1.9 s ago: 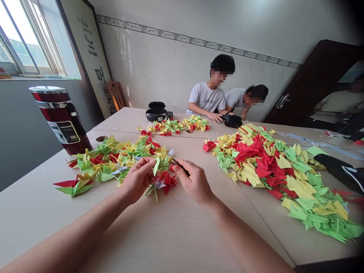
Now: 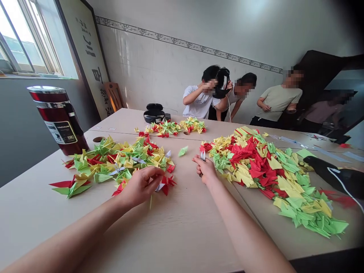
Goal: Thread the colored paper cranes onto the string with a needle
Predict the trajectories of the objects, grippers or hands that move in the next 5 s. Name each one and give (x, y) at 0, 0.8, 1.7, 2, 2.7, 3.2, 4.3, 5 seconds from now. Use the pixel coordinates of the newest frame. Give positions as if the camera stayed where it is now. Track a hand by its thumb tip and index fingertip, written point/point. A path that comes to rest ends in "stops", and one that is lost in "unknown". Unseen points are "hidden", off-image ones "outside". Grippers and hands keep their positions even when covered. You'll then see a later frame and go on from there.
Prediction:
black thread snips: (203, 156) (179, 156) (163, 163) (177, 162) (168, 171) (175, 169) (171, 173) (171, 173)
small lavender paper crane: (168, 154) (168, 154) (154, 159) (160, 161) (158, 168) (155, 162) (156, 166) (153, 164)
left hand: (162, 178)/(165, 179) (162, 181)/(166, 184) (152, 163)/(154, 161) (153, 163)/(153, 163) (160, 171)/(163, 164) (158, 167)/(157, 167) stops
right hand: (194, 158)/(196, 157) (176, 157)/(174, 155) (156, 161)/(152, 161) (170, 161)/(168, 164) (164, 170)/(158, 167) (166, 171)/(166, 159) (166, 173)/(161, 168) (165, 173)/(161, 167)

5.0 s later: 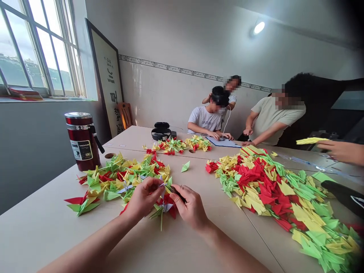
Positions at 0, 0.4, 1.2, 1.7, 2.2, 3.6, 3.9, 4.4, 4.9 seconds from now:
black thread snips: (178, 194) (176, 195) (180, 194) (200, 176) (184, 191) (173, 192) stops
small lavender paper crane: (162, 185) (163, 193) (167, 188) (192, 173) (194, 175) stops
left hand: (166, 188)/(164, 187) (166, 193)/(167, 191) (168, 192)/(166, 191) (162, 190)/(166, 187) (164, 191)/(167, 193) (165, 193)/(167, 193) (166, 194)/(168, 194) (167, 195)/(169, 195) (169, 195)/(170, 196)
right hand: (173, 194)/(169, 187) (172, 195)/(168, 188) (173, 195)/(171, 187) (195, 174)/(194, 173) (179, 192)/(176, 191) (173, 196)/(170, 187) (175, 195)/(170, 188) (175, 195)/(171, 190) (175, 196)/(171, 193)

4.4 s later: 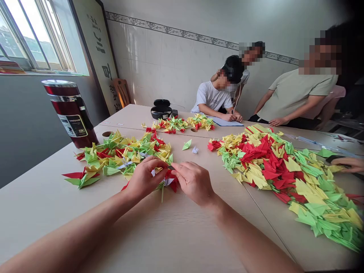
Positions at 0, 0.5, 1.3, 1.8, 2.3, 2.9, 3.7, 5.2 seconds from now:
black thread snips: (171, 168) (174, 167) (178, 167) (183, 167) (183, 167) (200, 155) (187, 163) (172, 167)
red paper crane: hidden hidden (164, 157) (167, 160) (167, 159) (193, 151) (190, 155) (190, 155)
left hand: (166, 169)/(168, 170) (168, 170)/(169, 170) (162, 159)/(161, 159) (167, 164)/(165, 163) (167, 163)/(164, 163) (166, 161)/(162, 159) (168, 166)/(166, 164) (169, 168)/(170, 168)
right hand: (174, 170)/(170, 165) (174, 170)/(170, 168) (176, 168)/(169, 160) (178, 166)/(174, 161) (173, 169)/(176, 157) (193, 153)/(193, 150) (178, 163)/(176, 163) (174, 170)/(171, 164)

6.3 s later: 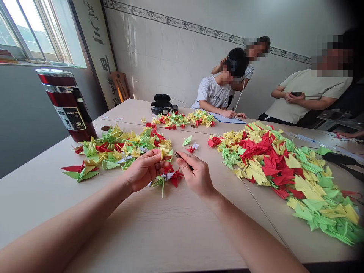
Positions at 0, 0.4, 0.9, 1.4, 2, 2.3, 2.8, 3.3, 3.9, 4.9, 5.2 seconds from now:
black thread snips: (182, 159) (176, 161) (187, 161) (183, 166) (203, 150) (185, 163) (186, 163) (190, 157) (182, 162) (174, 163) (173, 163)
yellow paper crane: (164, 154) (168, 156) (167, 154) (173, 157) (191, 149) stops
red paper crane: hidden hidden hidden hidden (177, 175) (177, 175) (179, 174) (173, 165) (167, 161) (169, 167) (169, 167)
left hand: (163, 156)/(161, 153) (166, 159)/(164, 157) (165, 158)/(163, 156) (171, 162)/(172, 153) (164, 154)/(160, 148) (163, 154)/(160, 150) (169, 159)/(166, 158) (175, 164)/(174, 160) (171, 163)/(170, 161) (168, 165)/(169, 164) (169, 165)/(170, 165)
right hand: (179, 160)/(173, 151) (176, 163)/(169, 156) (175, 162)/(176, 154) (173, 166)/(172, 167) (195, 149)/(195, 148) (176, 166)/(178, 169) (177, 168)/(178, 167) (175, 159)/(176, 156) (173, 166)/(174, 153) (175, 165)/(171, 160) (175, 166)/(172, 162)

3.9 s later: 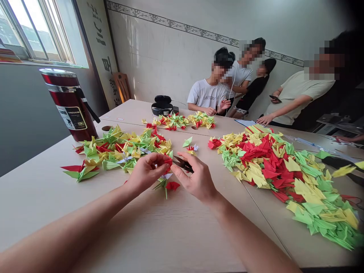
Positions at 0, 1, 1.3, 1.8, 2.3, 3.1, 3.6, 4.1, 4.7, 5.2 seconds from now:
black thread snips: (183, 163) (174, 164) (173, 165) (182, 162) (184, 164) (180, 164) (177, 161) (189, 162) (183, 169) (190, 159)
red paper crane: (168, 162) (169, 168) (169, 168) (167, 163) (166, 154) (169, 158) (170, 160) (167, 156) (170, 162) (179, 159)
left hand: (172, 164)/(171, 162) (168, 166)/(170, 165) (169, 166)/(170, 166) (169, 159)/(166, 160) (164, 156)/(164, 154) (168, 161)/(167, 159) (169, 161)/(168, 159) (166, 157)/(162, 157) (175, 167)/(175, 157) (172, 167)/(173, 165)
right hand: (173, 167)/(175, 154) (176, 166)/(172, 161) (176, 167)/(173, 163) (178, 163)/(174, 154) (177, 164)/(173, 155) (177, 165)/(169, 157) (177, 165)/(169, 157) (178, 163)/(180, 153) (178, 169)/(175, 168) (182, 159)/(182, 162)

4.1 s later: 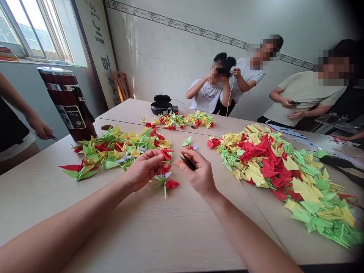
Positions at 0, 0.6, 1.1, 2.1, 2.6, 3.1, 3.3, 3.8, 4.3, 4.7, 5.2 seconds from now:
black thread snips: (188, 162) (182, 168) (189, 159) (180, 174) (184, 166) (187, 164) (186, 165) (183, 160) (179, 167) stops
red paper crane: (167, 155) (169, 161) (179, 158) (189, 151) stops
red paper crane: (172, 184) (172, 184) (172, 184) (171, 185) (174, 178) (169, 170) (165, 155) (158, 155) (163, 160) stops
left hand: (165, 156)/(162, 156) (175, 166)/(175, 157) (172, 167)/(172, 164) (164, 163)/(168, 164) (168, 166)/(171, 166) (173, 173)/(177, 172) (163, 158)/(165, 159) (163, 158)/(164, 157) (161, 160)/(166, 154) (162, 162)/(170, 154) (162, 162)/(170, 155)
right hand: (177, 163)/(179, 153) (177, 168)/(175, 168) (181, 159)/(182, 161) (170, 182)/(172, 181) (174, 173)/(176, 176) (175, 164)/(175, 166) (179, 156)/(175, 157) (176, 161)/(174, 152) (172, 166)/(166, 159) (172, 167)/(166, 163) (173, 166)/(167, 160)

